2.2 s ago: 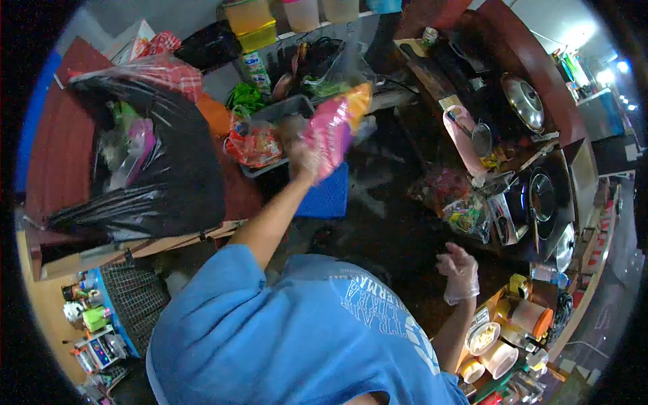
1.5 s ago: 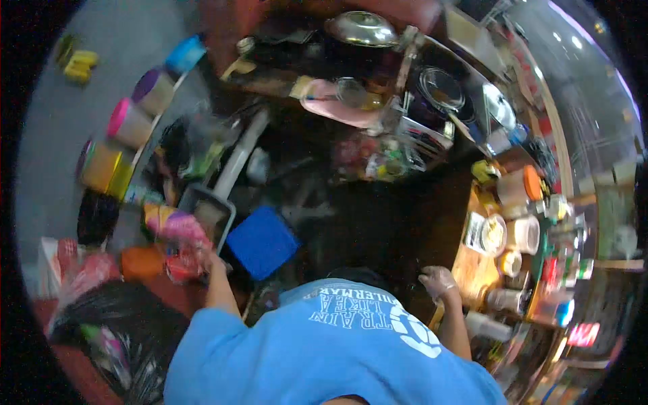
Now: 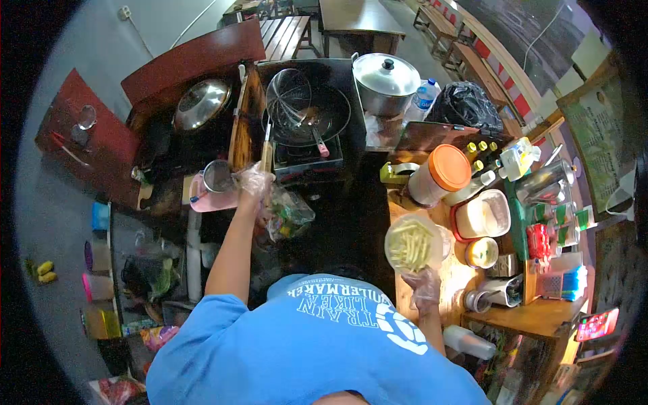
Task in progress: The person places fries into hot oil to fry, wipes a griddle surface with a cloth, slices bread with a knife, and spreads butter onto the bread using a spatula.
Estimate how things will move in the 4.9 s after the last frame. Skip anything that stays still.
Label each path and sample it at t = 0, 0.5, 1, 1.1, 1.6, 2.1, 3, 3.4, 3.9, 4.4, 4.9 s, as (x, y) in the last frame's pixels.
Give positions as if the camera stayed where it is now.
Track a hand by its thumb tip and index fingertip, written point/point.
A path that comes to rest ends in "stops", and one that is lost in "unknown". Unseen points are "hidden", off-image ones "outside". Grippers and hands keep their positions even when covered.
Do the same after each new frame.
wire skimmer with wooden handle: (269, 127) (232, 117) (217, 109) (217, 106) (248, 113) (263, 124) (254, 117) (248, 109) (251, 106) (253, 107) (250, 97)
translucent plastic bowl: (413, 244) (325, 125) (284, 98) (283, 98) (322, 104) (420, 241) (442, 238) stops
portion of fries: (410, 246) (341, 130) (294, 119) (296, 123) (302, 126) stops
metal spatula with pink handle: (317, 137) (317, 137) (317, 137) (317, 137) (317, 137) (317, 137) (317, 137) (317, 137) (317, 137) (317, 137) (312, 124)
left hand: (271, 178)/(273, 166) (225, 169)/(229, 154) (210, 156)/(216, 142) (211, 155)/(217, 141) (233, 153)/(235, 157) (234, 184)/(236, 163) (211, 171)/(221, 149) (212, 156)/(220, 136) (209, 151)/(218, 131) (214, 151)/(221, 134) (223, 148)/(226, 132)
right hand: (426, 264)/(418, 259) (339, 123)/(338, 127) (279, 113)/(291, 94) (284, 116)/(292, 94) (316, 118)/(340, 103) (427, 266)/(428, 260) (336, 162)/(320, 176) (296, 149)/(284, 161) (293, 159)/(291, 164) (328, 154)/(316, 161) (308, 142)/(304, 149)

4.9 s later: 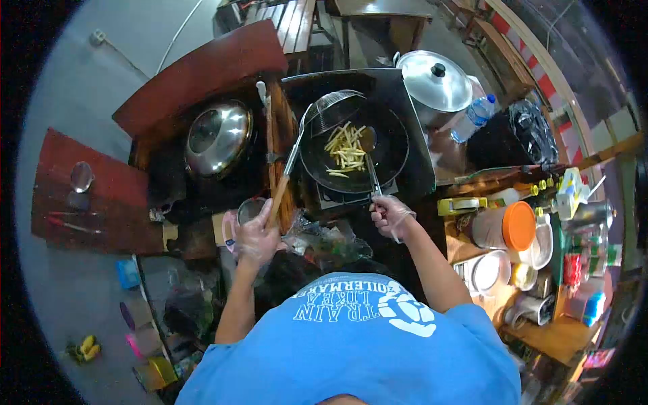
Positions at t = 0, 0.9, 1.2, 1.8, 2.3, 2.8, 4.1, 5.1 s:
wire skimmer with wooden handle: (295, 152) (308, 168) (311, 176) (305, 155) (299, 191) (304, 186) (314, 168) (302, 172)
metal spatula with pink handle: (371, 167) (408, 170) (409, 172) (402, 167) (408, 170) (412, 165) (365, 180) (364, 182)
left hand: (273, 227)/(271, 202) (284, 241)/(280, 216) (282, 249)/(282, 223) (287, 233)/(286, 209) (269, 268)/(268, 238) (271, 258)/(273, 230) (277, 226)/(273, 204) (278, 301)/(279, 287)
right hand: (374, 199)/(370, 208) (416, 212)/(421, 214) (417, 211)/(422, 214) (407, 211)/(411, 211) (414, 206)/(419, 207) (425, 200)/(426, 205) (374, 215)/(385, 213) (281, 313)/(268, 294)

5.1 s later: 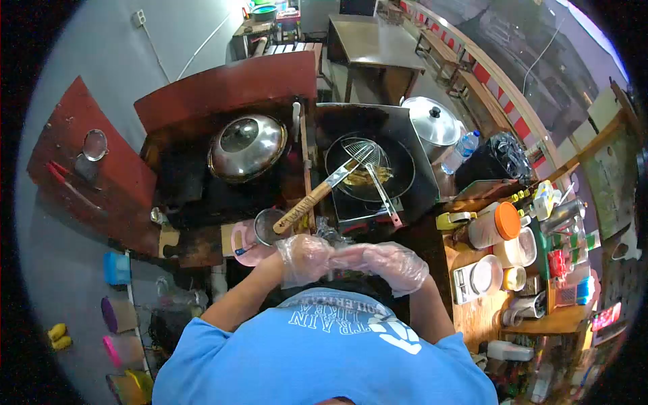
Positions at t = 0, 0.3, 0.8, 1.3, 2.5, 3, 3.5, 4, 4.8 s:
left hand: (334, 272)/(331, 263) (318, 274)/(308, 275) (375, 318)/(368, 310) (392, 337)/(390, 316) (311, 319)/(311, 306) (181, 265)/(184, 260) (162, 236)/(159, 232) (185, 235)/(185, 232) (298, 170)/(300, 159)
right hand: (366, 255)/(340, 252) (378, 267)/(346, 277) (393, 312)/(376, 311) (415, 308)/(390, 312) (323, 320)/(316, 313) (208, 268)/(206, 257) (234, 266)/(239, 260) (276, 279)/(282, 273) (379, 318)/(383, 314)

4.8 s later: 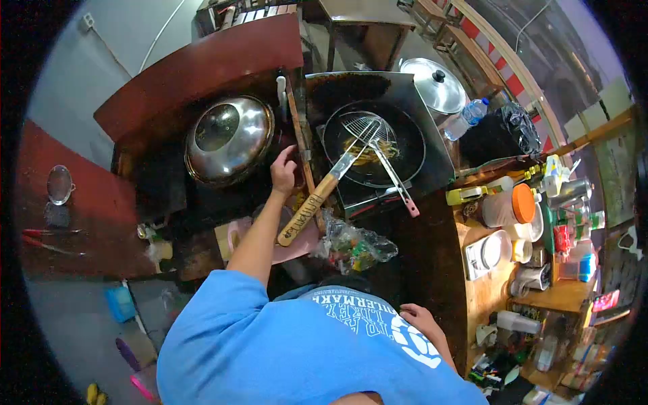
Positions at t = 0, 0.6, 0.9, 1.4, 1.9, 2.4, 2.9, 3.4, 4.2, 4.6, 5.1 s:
metal tongs: hidden hidden (213, 134) (48, 199) (53, 213) (57, 214) (57, 220) stops
left hand: (294, 161)/(294, 146) (300, 149)/(291, 140) (147, 165)/(139, 148) unknown
right hand: (402, 314)/(403, 306) (385, 296)/(387, 287) (357, 299)/(362, 290) (333, 290)/(339, 281) (328, 297)/(333, 291) (337, 297)/(343, 292) (373, 300)/(378, 293) (414, 326)/(417, 323) (392, 290)/(395, 284) (204, 234)/(208, 220) (254, 246)/(242, 239)

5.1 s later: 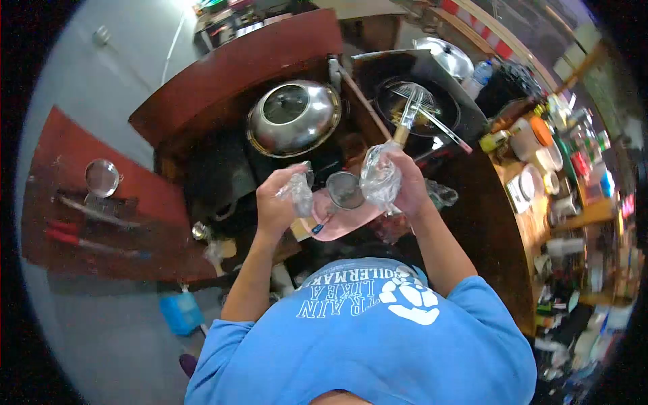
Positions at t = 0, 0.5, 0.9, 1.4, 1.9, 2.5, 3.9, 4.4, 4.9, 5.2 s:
left hand: (298, 185)/(301, 164) (488, 211)/(482, 215) (548, 224)/(544, 228) (574, 212)/(575, 208) (578, 215)/(584, 206) (572, 200)/(574, 197) (586, 172)/(586, 164) (594, 167)/(595, 165) (590, 212)/(593, 206) (584, 208)/(586, 203)
right hand: (395, 153)/(382, 151) (500, 229)/(486, 228) (550, 230)/(545, 222) (582, 213)/(580, 200) (591, 204)/(589, 181) (600, 197)/(602, 175) (607, 206)/(596, 173) (609, 207)/(604, 174) (612, 202)/(611, 175) (607, 190)/(607, 169)

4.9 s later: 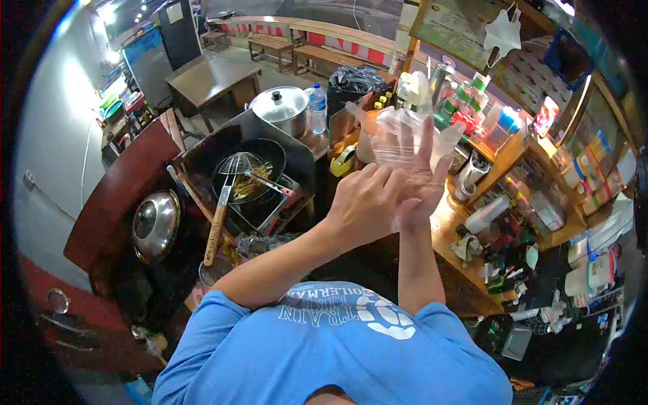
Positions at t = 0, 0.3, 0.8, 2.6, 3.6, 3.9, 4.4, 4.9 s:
left hand: (401, 196)/(399, 186) (398, 195)/(395, 187) (397, 196)/(394, 188) (400, 179)/(394, 177) (303, 145)/(320, 146) (323, 166)/(328, 160) (322, 165)/(333, 172) (294, 155)/(319, 144)
right hand: (448, 153)/(428, 118) (427, 144)/(420, 115) (452, 130)/(435, 100) (412, 111)/(421, 77) (370, 163)/(359, 156) (364, 163)/(358, 156) (379, 160)/(369, 154) (378, 175)/(376, 177)

